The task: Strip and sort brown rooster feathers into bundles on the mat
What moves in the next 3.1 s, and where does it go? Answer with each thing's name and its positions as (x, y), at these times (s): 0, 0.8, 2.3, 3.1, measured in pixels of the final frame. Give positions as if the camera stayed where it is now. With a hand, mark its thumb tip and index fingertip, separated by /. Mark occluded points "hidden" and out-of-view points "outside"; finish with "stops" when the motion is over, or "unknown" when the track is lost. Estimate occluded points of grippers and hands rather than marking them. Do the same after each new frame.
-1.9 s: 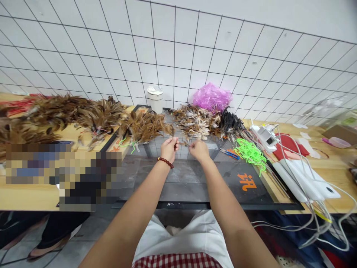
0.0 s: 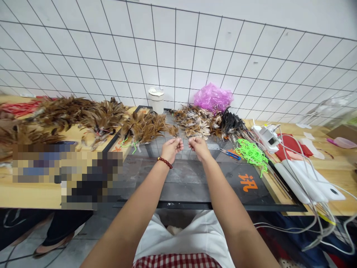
small bunch of brown feathers: (173, 132) (176, 132) (173, 132) (185, 137)
left hand: (181, 139)/(181, 140) (181, 139)/(180, 141) (182, 139)/(180, 140) (190, 147)/(189, 149)

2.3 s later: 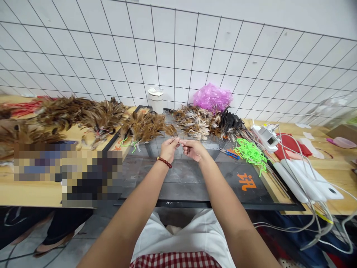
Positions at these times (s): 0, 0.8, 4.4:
small bunch of brown feathers: (172, 132) (184, 136) (170, 129)
left hand: (181, 138)/(179, 140) (189, 146)/(188, 149) (176, 134)/(176, 136)
right hand: (183, 144)/(181, 142) (186, 143)/(186, 146) (173, 144)/(172, 141)

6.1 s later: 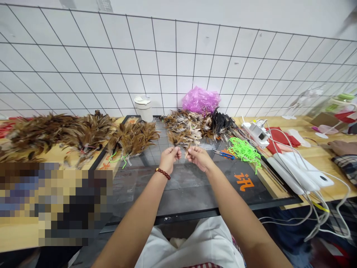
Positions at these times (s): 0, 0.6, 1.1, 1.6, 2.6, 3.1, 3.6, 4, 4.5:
small bunch of brown feathers: (175, 140) (180, 144) (181, 144) (179, 143) (171, 141) (168, 140) (178, 143) (183, 144) (166, 140)
left hand: (180, 147)/(179, 149) (184, 152)/(183, 155) (183, 152)/(183, 155) (182, 152)/(182, 155) (178, 148)/(178, 150) (177, 147)/(177, 149) (182, 150)/(182, 152) (186, 153)/(185, 157) (173, 145)/(173, 147)
right hand: (187, 150)/(189, 152) (186, 151)/(189, 149) (184, 150)/(186, 148) (185, 150)/(187, 155) (188, 148)/(190, 141) (189, 154)/(189, 155) (184, 152)/(184, 153) (184, 152)/(184, 152) (181, 156)/(182, 150)

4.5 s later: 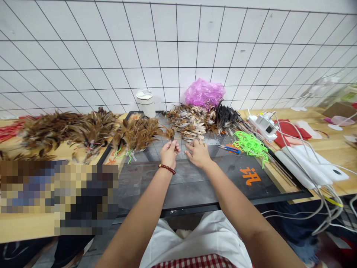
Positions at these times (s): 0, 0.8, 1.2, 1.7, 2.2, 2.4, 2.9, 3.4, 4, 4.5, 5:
small bunch of brown feathers: (170, 135) (168, 134) (169, 134) (181, 137) (182, 137) (183, 137) (188, 141) (188, 140) (172, 136) (171, 135) (164, 135)
left hand: (177, 139)/(177, 142) (175, 139)/(175, 141) (177, 140)/(177, 142) (186, 144)/(185, 146) (187, 144)/(187, 147) (188, 144)/(187, 148) (191, 152)/(190, 155) (193, 151)/(192, 155) (178, 142)/(178, 143) (177, 141)/(177, 142) (172, 139)/(172, 142)
right hand: (185, 151)/(185, 145) (190, 150)/(189, 150) (191, 146)/(190, 148) (187, 143)/(186, 145) (186, 144)/(187, 145) (186, 144)/(188, 141) (188, 149)/(189, 153) (186, 148)/(188, 151) (193, 142)/(194, 139) (194, 148)/(189, 147) (198, 148)/(192, 146)

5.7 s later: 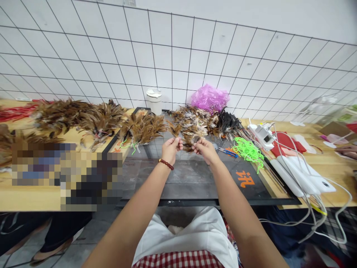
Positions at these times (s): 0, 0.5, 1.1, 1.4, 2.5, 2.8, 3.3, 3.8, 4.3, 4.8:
small bunch of brown feathers: (175, 131) (189, 139) (187, 136) (188, 136) (175, 131) (176, 132) (189, 139) (188, 137) (189, 138) (184, 135)
left hand: (181, 137)/(180, 139) (191, 148)/(190, 150) (190, 145)/(190, 148) (189, 144)/(189, 147) (180, 138)/(181, 139) (181, 139)/(182, 140) (192, 148)/(191, 150) (191, 146)/(191, 148) (191, 147)/(191, 149) (187, 143)/(187, 145)
right hand: (194, 144)/(196, 146) (189, 147)/(193, 149) (188, 150)/(191, 138) (190, 148)/(193, 134) (200, 141)/(198, 140) (197, 147)/(196, 147) (198, 141)/(197, 141) (204, 138)/(202, 138) (193, 145)/(192, 144) (203, 158)/(201, 154)

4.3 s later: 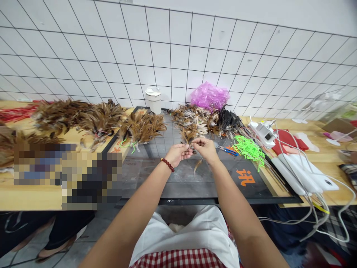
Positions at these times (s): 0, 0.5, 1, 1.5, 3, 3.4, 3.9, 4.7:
small bunch of brown feathers: (188, 137) (183, 134) (138, 123) (186, 132) (171, 130) (173, 130) stops
slender light brown feather: (197, 165) (198, 165) (194, 162) (193, 136) hidden hidden hidden hidden
left hand: (190, 146)/(191, 148) (186, 141)/(186, 143) (144, 128)/(148, 131) (188, 139)/(189, 142) (179, 136)/(179, 137) stops
right hand: (192, 144)/(192, 143) (203, 157)/(200, 153) (203, 159)/(203, 160) (196, 140)/(197, 141) (197, 148)/(196, 148) (195, 146)/(197, 148) (197, 146)/(196, 144) (196, 144)/(197, 141)

